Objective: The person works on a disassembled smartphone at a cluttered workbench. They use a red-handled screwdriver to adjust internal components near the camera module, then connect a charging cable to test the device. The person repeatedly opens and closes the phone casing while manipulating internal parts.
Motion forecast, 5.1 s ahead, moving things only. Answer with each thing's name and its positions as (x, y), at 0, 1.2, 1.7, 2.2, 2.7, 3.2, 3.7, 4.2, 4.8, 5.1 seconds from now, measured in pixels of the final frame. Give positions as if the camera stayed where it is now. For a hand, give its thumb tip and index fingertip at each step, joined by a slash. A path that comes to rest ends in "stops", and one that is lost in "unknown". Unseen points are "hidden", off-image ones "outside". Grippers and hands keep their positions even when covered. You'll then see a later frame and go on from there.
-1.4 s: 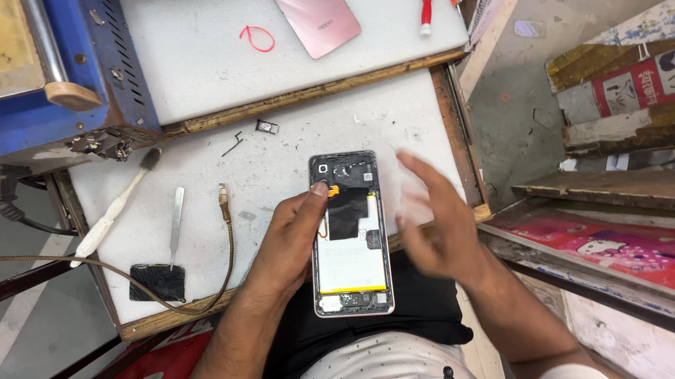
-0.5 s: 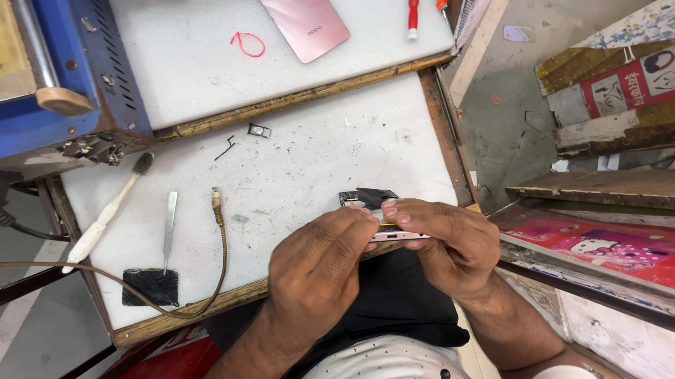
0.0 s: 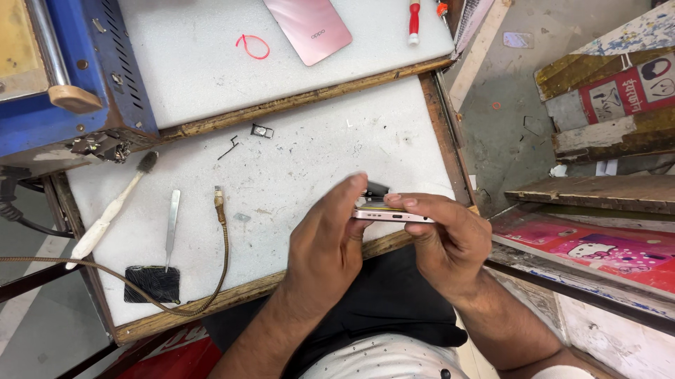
opened smartphone with exposed battery: (385, 208) (331, 227) (329, 225) (331, 222) (332, 224) stops
red-handled screwdriver: (413, 15) (413, 15) (413, 15) (413, 15) (413, 15) (413, 15) (391, 18) (308, 111) (253, 179) (279, 172)
left hand: (364, 214)/(358, 181) (313, 218)/(321, 204) (312, 219)/(299, 199) (157, 215)/(145, 210) (155, 199)/(137, 189) (379, 94)/(404, 61) (387, 52)/(393, 31) (287, 148)/(283, 121) (265, 182)/(224, 147) (288, 178)/(260, 143)
right hand: (412, 221)/(409, 203) (375, 219)/(375, 182) (365, 224)/(361, 204) (361, 237)/(360, 214) (359, 244)/(363, 217) (346, 253)/(354, 214) (348, 266)/(356, 214) (346, 258)/(356, 204) stops

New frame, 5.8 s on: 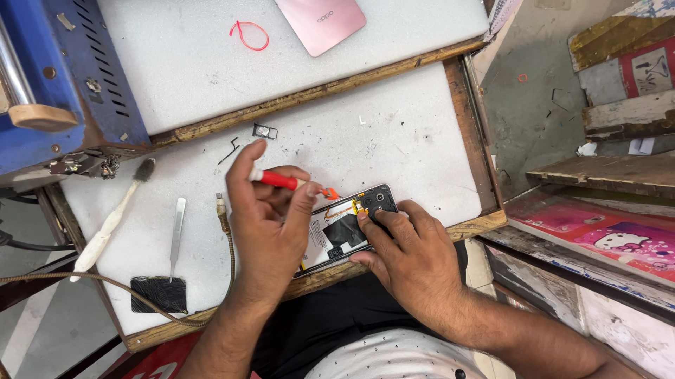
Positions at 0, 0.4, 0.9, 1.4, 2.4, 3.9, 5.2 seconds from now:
red-handled screwdriver: (292, 184) (311, 182) (314, 182) (312, 182) (307, 183) (348, 228) (336, 202)
left hand: (309, 187)/(266, 145) (324, 185)/(285, 144) (327, 185)/(286, 143) (326, 183)/(287, 142) (324, 185)/(280, 144) (366, 230)/(337, 207) (347, 201)/(316, 170)
right hand: (355, 264)/(363, 219) (353, 264)/(362, 219) (353, 266)/(361, 220) (352, 267)/(360, 221) (376, 227)/(385, 198) (370, 222)/(376, 214) (361, 227)/(362, 215)

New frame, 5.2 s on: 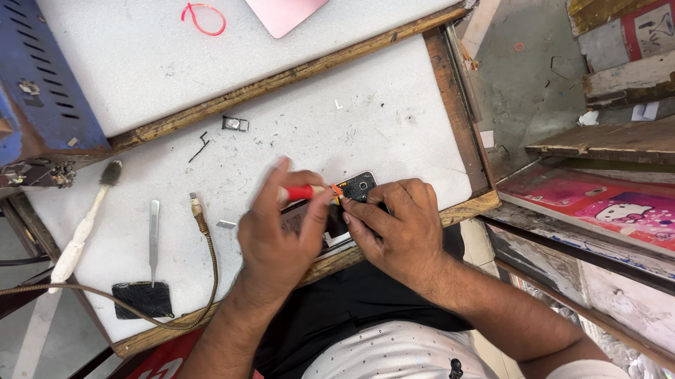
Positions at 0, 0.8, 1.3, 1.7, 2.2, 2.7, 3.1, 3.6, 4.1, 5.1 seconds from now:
red-handled screwdriver: (309, 192) (291, 168) (298, 180) (344, 197) (339, 193) hidden hidden hidden hidden (212, 152)
left hand: (328, 190)/(289, 160) (302, 168)/(259, 121) (311, 178)/(270, 141) (361, 219)/(385, 187) (353, 210)/(374, 175) (355, 204)/(369, 173) (358, 206)/(387, 173) (354, 209)/(384, 180) (347, 199)/(361, 166) (228, 150)/(166, 122)
right hand: (349, 217)/(349, 204) (348, 216)/(348, 205) (348, 217)/(348, 205) (356, 216)/(353, 201) (352, 217)/(352, 200) (356, 216)/(353, 198) (356, 218)/(353, 200) (357, 219)/(354, 198) (357, 219)/(352, 197) (362, 210)/(361, 202)

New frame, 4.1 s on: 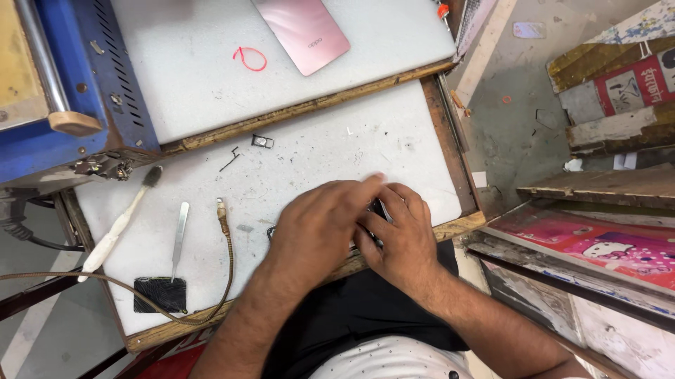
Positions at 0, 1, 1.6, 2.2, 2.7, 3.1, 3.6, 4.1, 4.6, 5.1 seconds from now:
red-handled screwdriver: hidden (247, 163) (314, 202) (316, 203) (318, 208) (363, 233) (357, 227) (393, 239) (338, 244) (337, 223)
left hand: (355, 210)/(369, 179) (258, 163)/(216, 136) (323, 206)/(293, 168) (325, 207)/(296, 168) (325, 212)/(298, 176) (369, 240)/(387, 229) (364, 246)/(386, 233) (369, 242)/(379, 223) (358, 244)/(346, 226) (347, 225)/(329, 202)
right hand: (361, 231)/(357, 211) (366, 222)/(366, 214) (373, 221)/(367, 212) (374, 221)/(366, 212) (372, 221)/(366, 212) (367, 223)/(366, 210) (370, 222)/(368, 210) (372, 229)/(367, 210) (379, 222)/(371, 203) (375, 225)/(367, 217)

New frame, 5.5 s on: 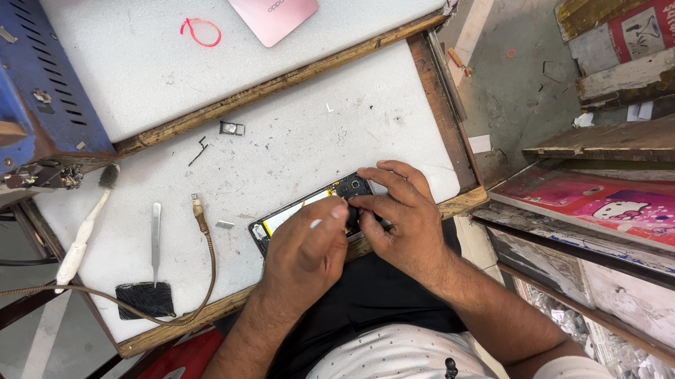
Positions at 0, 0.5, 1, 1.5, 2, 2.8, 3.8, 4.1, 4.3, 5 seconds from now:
red-handled screwdriver: (322, 222) (336, 217) (345, 218) (350, 220) (354, 219) (255, 172) (279, 163) (302, 168) stops
left hand: (342, 220)/(337, 209) (354, 224)/(366, 213) (362, 227)/(378, 215) (357, 227)/(374, 212) (367, 231)/(381, 213) (273, 168)/(228, 140) (287, 171)/(241, 130) (310, 178)/(274, 137) stops
right hand: (366, 209)/(358, 202) (365, 211)/(357, 200) (361, 209)/(355, 192) (366, 210)/(357, 186) (366, 213)/(358, 185) (365, 208)/(357, 187) (364, 208)/(362, 174) (364, 206)/(362, 176) (363, 207)/(361, 178) (359, 209)/(354, 184)

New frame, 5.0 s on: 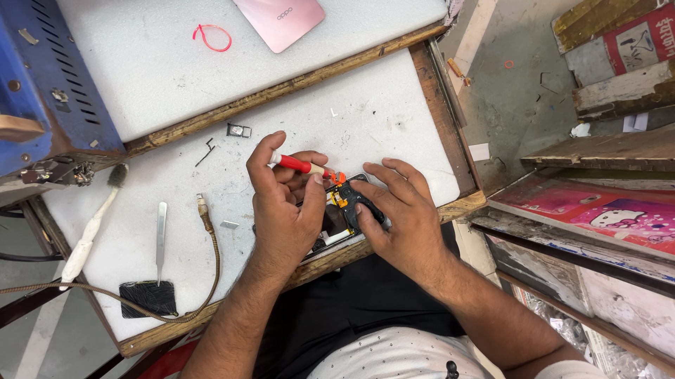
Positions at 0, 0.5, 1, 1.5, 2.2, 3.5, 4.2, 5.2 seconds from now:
red-handled screwdriver: (308, 167) (311, 170) (329, 191) hidden hidden hidden (198, 182) (157, 210)
left hand: (314, 178)/(281, 135) (316, 180)/(287, 142) (346, 192)/(347, 176) (366, 199)/(391, 172) (363, 192)/(386, 154) (371, 189)/(383, 161) (214, 192)/(186, 150) (335, 256)/(322, 210)
right hand: (361, 209)/(356, 184) (360, 207)/(363, 173) (361, 209)/(364, 172) (368, 210)/(369, 176) (368, 209)/(373, 171) (364, 219)/(368, 176) (361, 247)/(355, 184) (369, 246)/(335, 214)

